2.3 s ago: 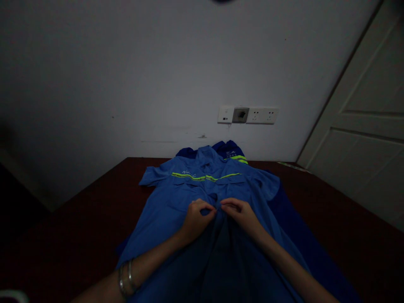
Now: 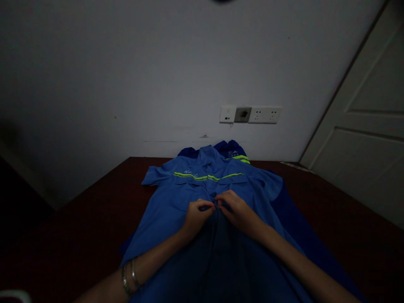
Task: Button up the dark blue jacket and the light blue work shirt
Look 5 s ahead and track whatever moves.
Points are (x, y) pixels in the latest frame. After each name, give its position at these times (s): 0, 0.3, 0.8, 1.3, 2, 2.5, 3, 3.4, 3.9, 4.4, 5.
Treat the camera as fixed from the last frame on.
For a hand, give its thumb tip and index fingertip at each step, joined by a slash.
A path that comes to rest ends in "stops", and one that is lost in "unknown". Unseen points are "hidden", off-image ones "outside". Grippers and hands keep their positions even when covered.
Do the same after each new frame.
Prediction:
left hand: (214, 207)/(216, 208) (214, 203)/(214, 207) (211, 206)/(213, 208) (219, 209)/(218, 202) (216, 198)/(217, 196) (215, 194)/(215, 192) (216, 194)/(216, 193) (217, 193)/(216, 193) (216, 192)/(215, 192) (209, 197)/(208, 189) (188, 223)/(188, 222)
right hand: (222, 207)/(213, 201) (221, 206)/(214, 201) (222, 206)/(218, 200) (222, 203)/(221, 196) (220, 194)/(220, 190) (218, 190)/(216, 188) (218, 191)/(215, 191) (220, 190)/(217, 190) (220, 191)/(216, 189) (218, 193)/(216, 190) (221, 198)/(217, 192)

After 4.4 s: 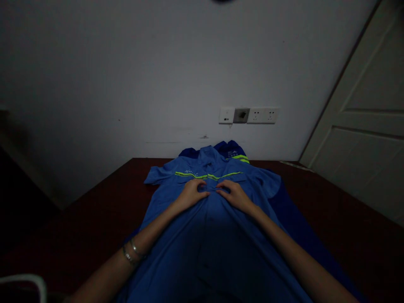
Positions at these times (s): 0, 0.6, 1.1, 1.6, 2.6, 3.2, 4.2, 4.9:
left hand: (209, 194)/(208, 186) (189, 219)/(189, 218) (182, 190)/(182, 190) (202, 199)/(203, 197) (205, 198)/(207, 198) (196, 189)/(197, 189) (196, 190)/(197, 189) (200, 192)/(202, 191)
right hand: (218, 191)/(216, 188) (221, 196)/(217, 190) (223, 186)/(219, 183) (223, 193)/(219, 189) (209, 252)/(207, 241) (220, 217)/(215, 215) (216, 213)/(213, 210) (228, 207)/(230, 204)

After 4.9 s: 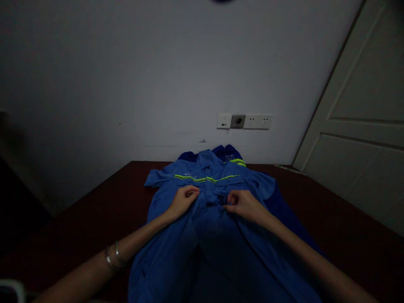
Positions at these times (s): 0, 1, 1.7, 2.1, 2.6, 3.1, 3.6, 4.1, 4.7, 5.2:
left hand: (200, 193)/(201, 193) (213, 203)/(216, 203) (213, 202)/(211, 197) (211, 203)/(211, 198) (211, 201)/(211, 199) (210, 200)/(210, 199) (210, 201)/(208, 199) (210, 202)/(204, 200) (210, 200)/(202, 199) (213, 202)/(202, 198)
right hand: (227, 207)/(228, 205) (227, 203)/(219, 182) (222, 199)/(218, 180) (219, 201)/(215, 184) (219, 201)/(215, 190) (217, 201)/(214, 192) (217, 201)/(214, 191) (217, 202)/(214, 197) stops

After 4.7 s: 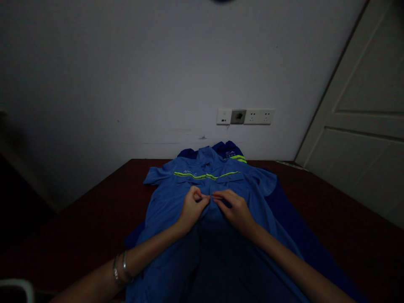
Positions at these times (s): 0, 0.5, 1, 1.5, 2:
left hand: (209, 198)/(201, 197) (212, 199)/(201, 195) (213, 198)/(201, 195) (211, 198)/(204, 196) (215, 206)/(219, 199)

